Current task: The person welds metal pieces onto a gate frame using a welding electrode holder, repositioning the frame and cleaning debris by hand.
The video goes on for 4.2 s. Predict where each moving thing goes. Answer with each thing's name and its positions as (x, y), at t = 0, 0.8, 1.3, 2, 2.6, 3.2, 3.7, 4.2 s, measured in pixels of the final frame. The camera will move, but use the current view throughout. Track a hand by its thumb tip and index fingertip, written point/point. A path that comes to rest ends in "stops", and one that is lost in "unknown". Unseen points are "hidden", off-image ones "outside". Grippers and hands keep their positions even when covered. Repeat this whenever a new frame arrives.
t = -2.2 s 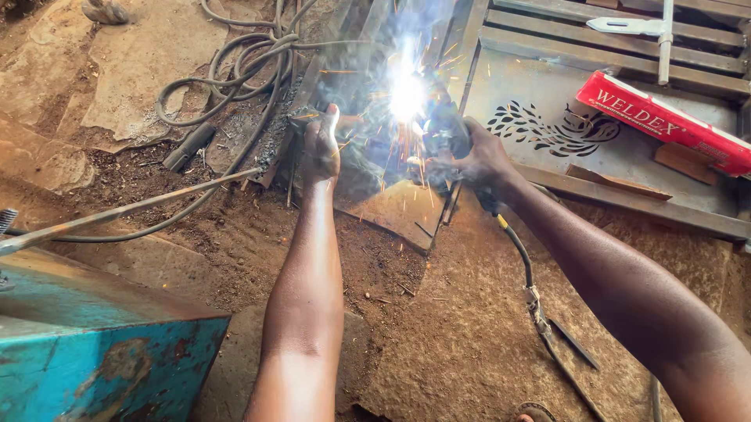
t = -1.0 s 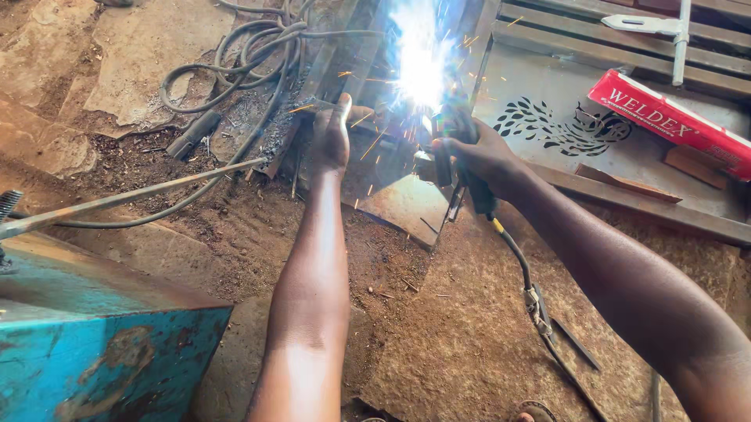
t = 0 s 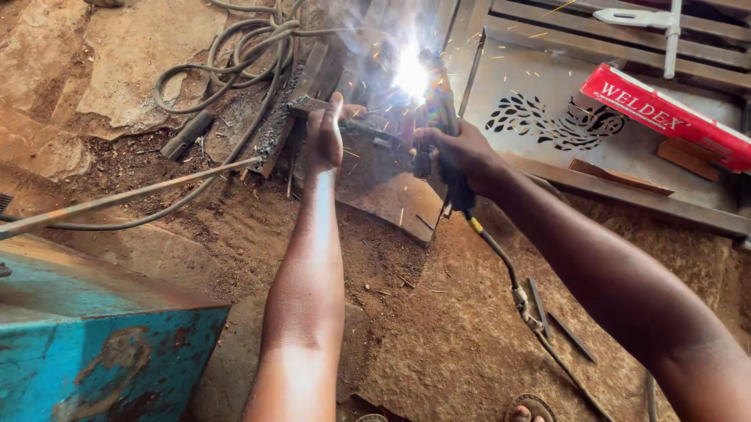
welding electrode holder: (446, 135) (529, 260) (528, 260) (592, 295) outside outside outside outside
red Weldex electrode box: (665, 117) (665, 117) (665, 117) (665, 117) (665, 117) (659, 133) (683, 141) (652, 131)
short spent electrode stub: hidden (481, 271) (489, 256) (480, 233) stops
left hand: (334, 94)/(360, 109) (262, 37)/(293, 50) (256, 20)/(274, 39) (329, 27)/(316, 31) (731, 205)/(750, 191) (728, 205)/(735, 201) (747, 258)/(750, 266) (724, 232)/(713, 221)
right hand: (421, 136)/(424, 138) (524, 287)/(533, 255) (525, 278)/(545, 268) (577, 308)/(587, 304) outside outside outside outside

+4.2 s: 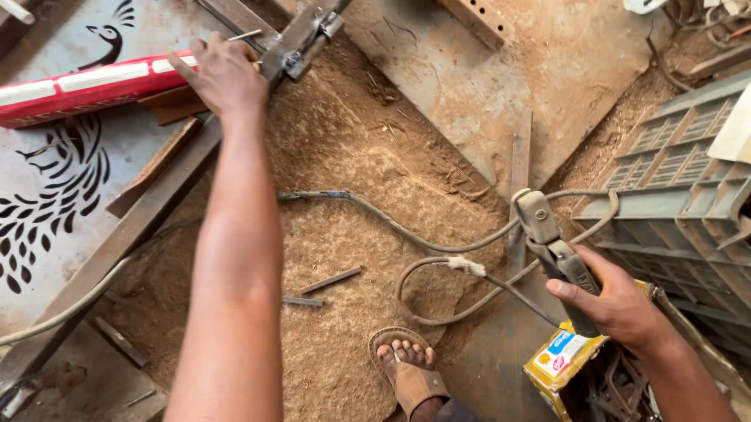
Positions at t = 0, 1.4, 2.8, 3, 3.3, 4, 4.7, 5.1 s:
welding electrode holder: (557, 256) (358, 224) outside outside outside outside outside outside
red Weldex electrode box: (100, 89) (69, 121) stops
long welding electrode rod: (243, 36) (282, 229) outside outside outside outside outside outside
left hand: (261, 61)/(247, 64) (284, 270)/(290, 269) outside outside outside outside outside outside
right hand: (552, 286)/(554, 253) (356, 235)/(353, 226) outside outside outside outside outside outside

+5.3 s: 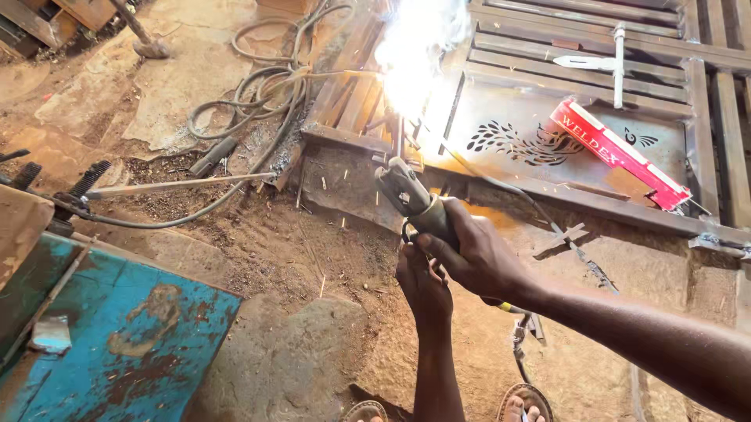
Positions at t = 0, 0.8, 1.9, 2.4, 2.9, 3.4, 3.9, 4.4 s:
welding electrode holder: (422, 211) (441, 213) (467, 197) (466, 194) (468, 192) (467, 186) (465, 178) (465, 178)
left hand: (409, 244)/(428, 242) (411, 240)/(436, 237) (436, 217)/(458, 227) (437, 216)/(460, 227) (436, 215)/(455, 229) (433, 205)/(453, 217) (435, 199)/(452, 210) (435, 197)/(453, 209)
right hand: (423, 240)/(432, 219) (432, 229)/(436, 210) (461, 205)/(454, 193) (461, 202)/(453, 192) (457, 201)/(451, 189) (458, 191)/(449, 179) (458, 185)/(450, 179) (458, 183)/(451, 176)

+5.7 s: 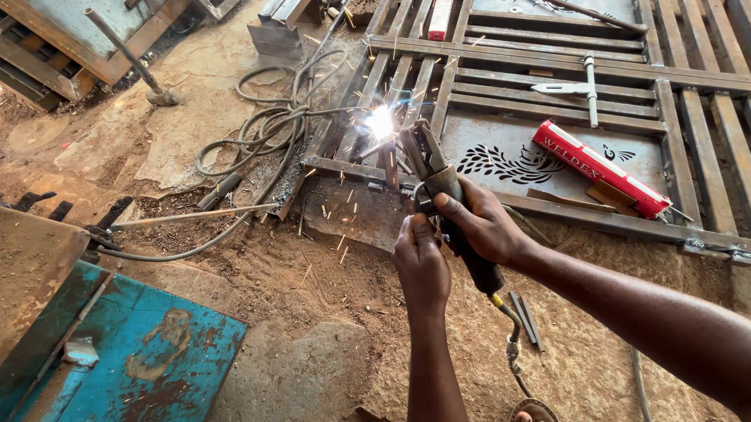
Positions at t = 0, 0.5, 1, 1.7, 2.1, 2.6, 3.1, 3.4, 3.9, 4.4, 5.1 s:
welding electrode holder: (447, 193) (443, 191) (441, 191) (440, 193) (418, 213) (391, 243) stops
long welding electrode rod: hidden hidden hidden hidden (379, 150) (366, 181) stops
left hand: (417, 214)/(437, 221) (415, 214)/(437, 222) (413, 215)/(434, 221) (413, 215)/(433, 217) (403, 245)/(427, 245) (397, 272)/(410, 249) stops
right hand: (439, 199)/(433, 192) (436, 196)/(430, 194) (434, 198)/(429, 192) (432, 200)/(430, 194) (415, 229)/(417, 208) (403, 268)/(400, 229) stops

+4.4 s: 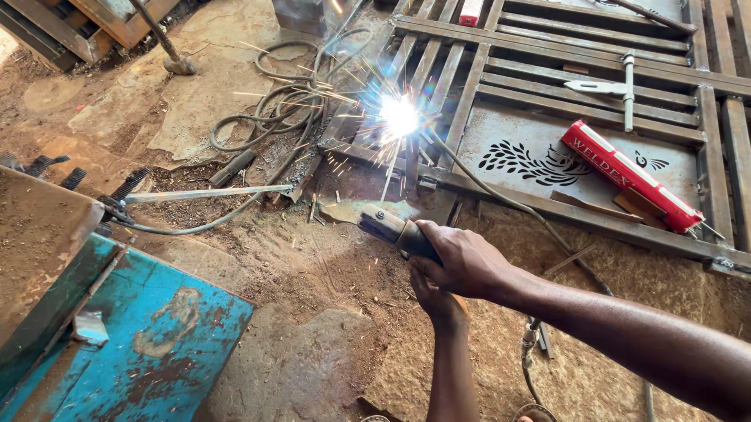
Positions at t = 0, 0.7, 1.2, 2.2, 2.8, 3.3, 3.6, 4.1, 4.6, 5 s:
welding electrode holder: (406, 234) (407, 233) (407, 233) (406, 232) (407, 232) (409, 228) (415, 220) (421, 214) (425, 208) (418, 266)
long welding electrode rod: (390, 172) (391, 174) (390, 176) (389, 176) (392, 175) (393, 172) (392, 164) (396, 158) (390, 184) (386, 201)
left hand: (408, 269)/(423, 245) (411, 267)/(424, 244) (409, 267)/(421, 246) (410, 267)/(423, 245) (410, 266)/(422, 246) (408, 262)/(419, 243) (401, 249)/(428, 246) (403, 243)/(430, 243) (404, 239)/(427, 245) (428, 285)/(435, 265)
right hand: (416, 263)/(421, 229) (418, 262)/(422, 228) (418, 261)/(421, 228) (418, 259)/(423, 233) (418, 259)/(422, 224) (415, 254)/(420, 228) (413, 242)/(417, 218) (414, 234)/(418, 210) (420, 229)/(422, 207) (434, 289)/(427, 252)

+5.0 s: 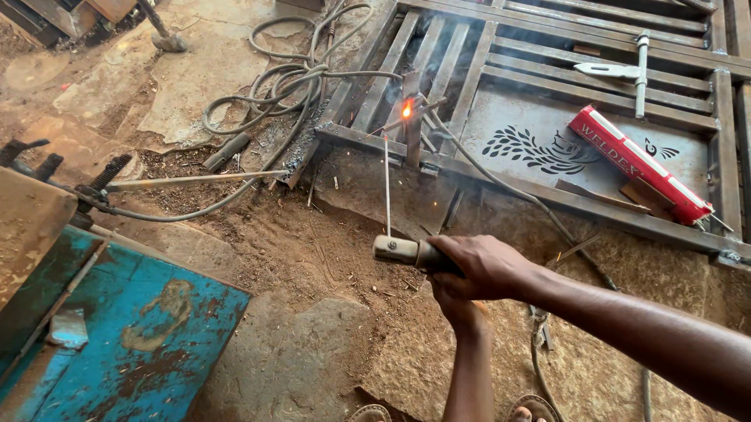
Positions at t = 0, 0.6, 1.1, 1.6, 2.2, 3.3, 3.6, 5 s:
welding electrode holder: (420, 253) (424, 233) (422, 232) (420, 232) stops
long welding electrode rod: (387, 185) (400, 171) stops
left hand: (429, 272)/(437, 251) (431, 254)/(441, 236) (430, 253)/(442, 234) (428, 254)/(441, 235) (428, 251)/(439, 235) stops
right hand: (436, 277)/(430, 238) (438, 258)/(436, 222) (434, 258)/(433, 220) (432, 257)/(429, 219) stops

